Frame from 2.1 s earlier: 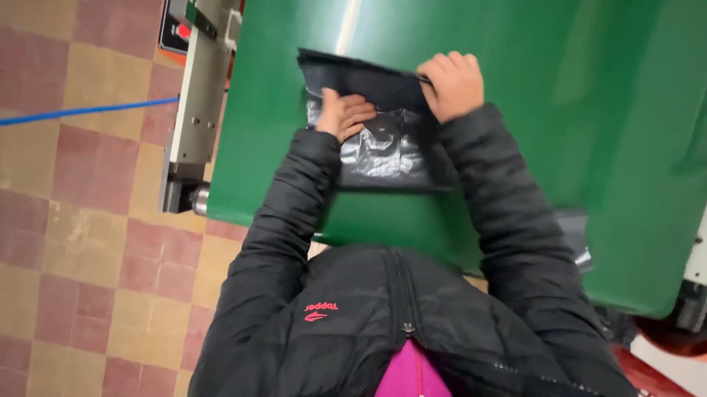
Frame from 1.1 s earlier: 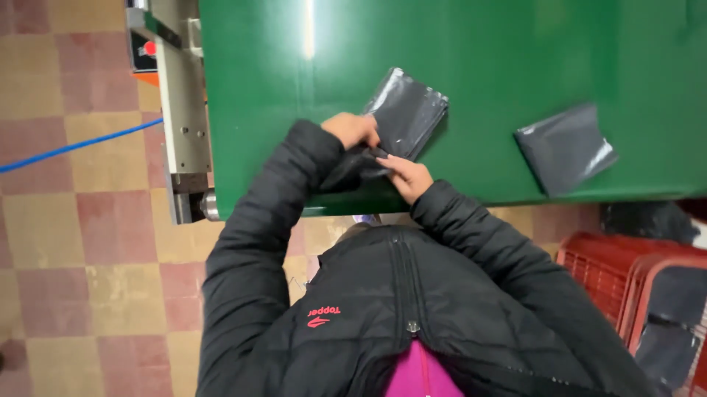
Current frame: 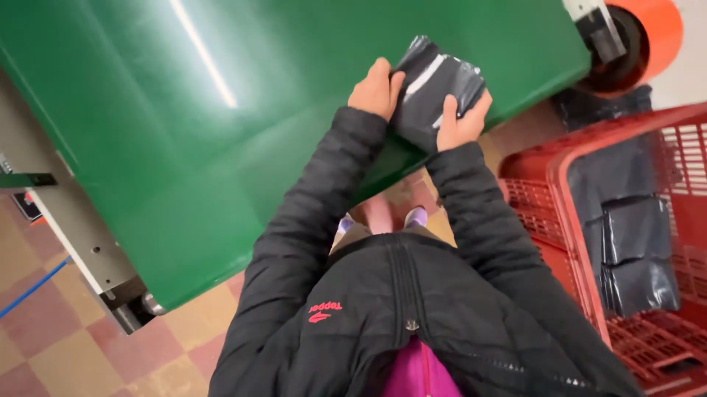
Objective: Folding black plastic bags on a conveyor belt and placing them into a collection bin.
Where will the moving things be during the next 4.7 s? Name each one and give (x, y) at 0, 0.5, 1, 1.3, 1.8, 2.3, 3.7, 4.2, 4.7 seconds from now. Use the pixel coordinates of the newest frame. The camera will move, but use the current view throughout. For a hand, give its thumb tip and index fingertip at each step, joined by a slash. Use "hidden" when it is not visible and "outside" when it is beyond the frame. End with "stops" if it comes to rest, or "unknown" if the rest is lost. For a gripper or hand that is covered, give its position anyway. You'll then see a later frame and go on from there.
black plastic bag: (434, 94) (434, 93) (418, 151) (552, 212) (611, 270) (649, 249) stops
black plastic bag: (464, 79) (482, 70) (582, 189) (617, 239) hidden hidden hidden hidden hidden
black plastic bag: hidden hidden hidden hidden hidden hidden (420, 39) outside outside
left hand: (402, 74)/(386, 74) (426, 79)/(406, 66) (428, 157)/(432, 142) (537, 221)/(548, 211) (486, 199)/(472, 206) (468, 206)/(450, 208) (441, 135)/(438, 127) outside outside
right hand: (449, 95)/(480, 78) (452, 96)/(481, 69) (443, 168)/(477, 114) (588, 225)/(595, 225) (642, 273)/(651, 273) outside (530, 108)/(537, 81) outside outside

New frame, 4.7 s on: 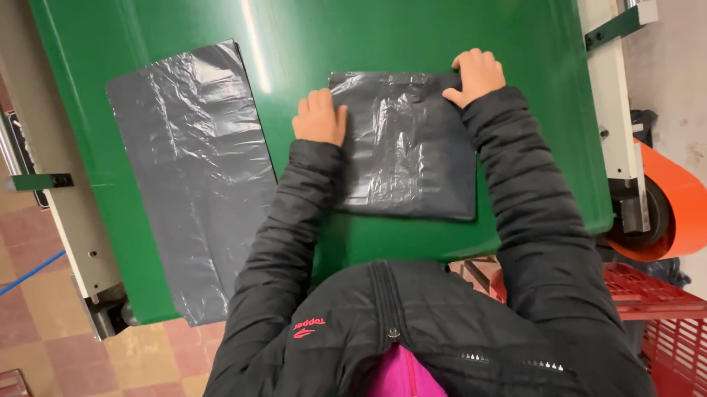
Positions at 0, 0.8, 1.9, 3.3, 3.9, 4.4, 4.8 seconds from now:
black plastic bag: (402, 146) (410, 199) (463, 214) (402, 237) stops
black plastic bag: (193, 176) (193, 176) (193, 176) (304, 202) (303, 184) (301, 179) (293, 173)
left hand: (344, 107)/(328, 98) (323, 175)/(340, 164) (438, 195)/(424, 193) (242, 324)/(240, 313) (207, 159)/(200, 158) (200, 150)/(191, 150) (248, 174)/(258, 169)
right hand: (447, 91)/(458, 65) (449, 222)/(447, 219) (474, 223)/(465, 210) (370, 281)/(367, 276) (297, 142)/(297, 130) (280, 145)/(275, 119) (284, 136)/(284, 119)

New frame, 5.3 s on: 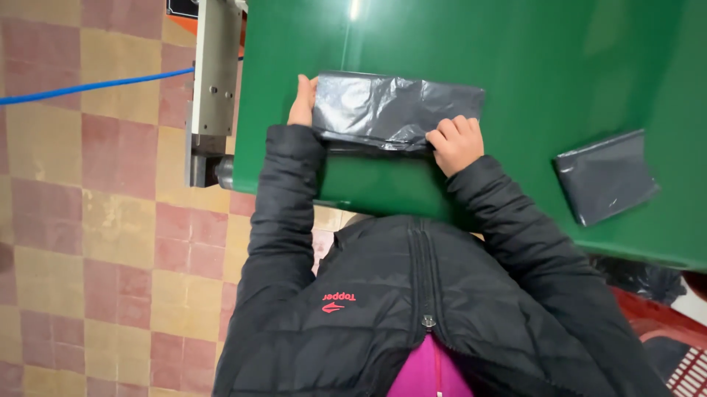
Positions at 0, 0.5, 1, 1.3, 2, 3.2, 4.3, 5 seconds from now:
black plastic bag: (605, 178) (605, 178) (605, 178) (605, 178) outside outside hidden hidden
black plastic bag: (398, 112) (400, 119) (420, 106) (429, 108) (624, 103) outside (676, 291) (676, 291)
black plastic bag: hidden hidden hidden hidden hidden hidden (653, 60) (577, 66)
left hand: (301, 76)/(332, 74) (339, 153)/(340, 150) (380, 71)/(392, 97) (408, 85)/(390, 79) (617, 64)/(600, 58) (664, 241)/(661, 228) (532, 198)/(564, 163) (525, 188)/(527, 179)
right hand: (434, 141)/(430, 137) (413, 164)/(401, 145) (427, 140)/(426, 127) (442, 132)/(437, 120) (659, 111)/(702, 107) outside (582, 189)/(590, 182) (596, 198)/(624, 197)

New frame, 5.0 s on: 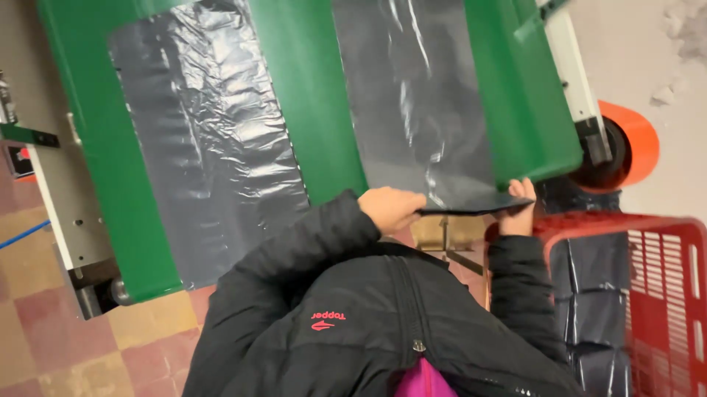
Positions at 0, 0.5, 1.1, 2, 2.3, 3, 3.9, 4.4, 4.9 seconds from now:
black plastic bag: (418, 105) (392, 84) (380, 76) (379, 110) (382, 119) (402, 139) (365, 142) stops
black plastic bag: (210, 138) (210, 138) (210, 138) (210, 138) (210, 138) (210, 138) (210, 138) (142, 196) (154, 157)
left hand: (417, 217)/(416, 209) (323, 29)/(327, 35) (315, 23)/(303, 20) (282, 96)/(324, 93) (343, 160)/(330, 133) (385, 177)/(376, 171) (304, 209)/(283, 182) (207, 257)/(188, 235) (154, 163)/(151, 157)
right hand: (495, 198)/(515, 190) (452, 27)/(458, 12) (419, 20)/outside (423, 127)/(418, 120) (424, 144)/(420, 138) (385, 189)/(379, 173) (361, 176)/(363, 165) (270, 243)/(247, 229) (283, 139)/(284, 133)

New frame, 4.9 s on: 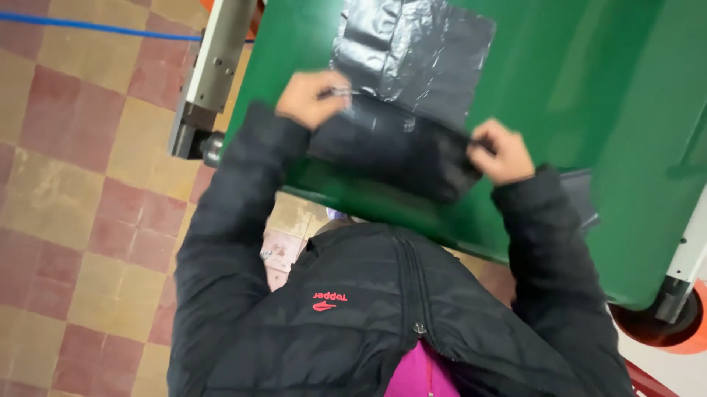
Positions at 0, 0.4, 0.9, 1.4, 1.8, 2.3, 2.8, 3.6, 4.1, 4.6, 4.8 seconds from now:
black plastic bag: (579, 198) (579, 198) (579, 198) (579, 198) (579, 198) (579, 198) (579, 198) (621, 206) (696, 379) outside hidden
black plastic bag: (400, 110) (392, 97) (387, 98) (376, 111) (380, 124) (411, 127) (456, 144) (545, 179) (601, 297) outside (546, 382)
left hand: (347, 99)/(347, 92) outside (410, 80)/(410, 55) (293, 70)/(306, 59) (331, 146)/(328, 145) (392, 105)/(381, 103) (469, 126)/(466, 115) (575, 173)/(576, 150) (655, 329)/(695, 335) (533, 301)/(514, 303) (523, 298)/(501, 302)
right hand: (472, 149)/(477, 144) (462, 33)/(473, 21) (451, 44)/(460, 28) (410, 141)/(408, 131) (367, 170)/(360, 145) (426, 150)/(424, 136) (486, 167)/(502, 162) (580, 203)/(623, 205) (628, 326)/(664, 318) outside outside

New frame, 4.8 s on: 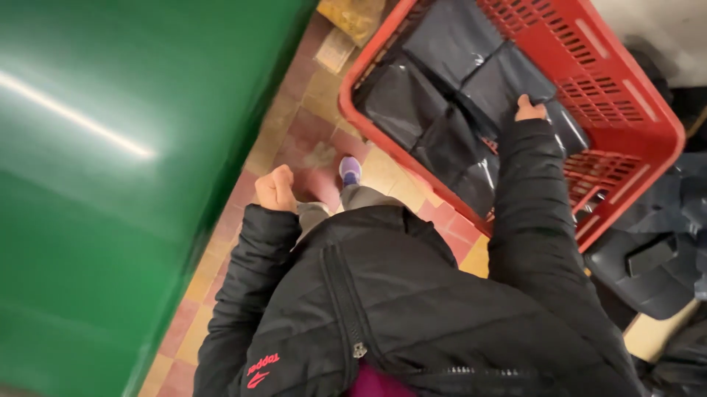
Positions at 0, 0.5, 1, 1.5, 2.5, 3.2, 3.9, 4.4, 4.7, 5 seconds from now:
black plastic bag: (506, 88) (514, 56) stops
black plastic bag: hidden hidden outside outside outside outside (160, 14) (160, 11) (183, 15) (222, 0)
left hand: (283, 167)/(286, 189) (247, 169)/(240, 180) (242, 164)/(221, 153) (225, 87)/(213, 64) outside outside (33, 47)/(83, 25) (141, 84)/(118, 75) (186, 87)/(181, 78) (153, 8)/(173, 24)
right hand: (522, 94)/(535, 105) (336, 50)/(335, 6) (292, 2)/outside outside outside outside (169, 5)/outside (194, 9)/(180, 4) (185, 81)/(161, 67) (250, 27)/(242, 13)

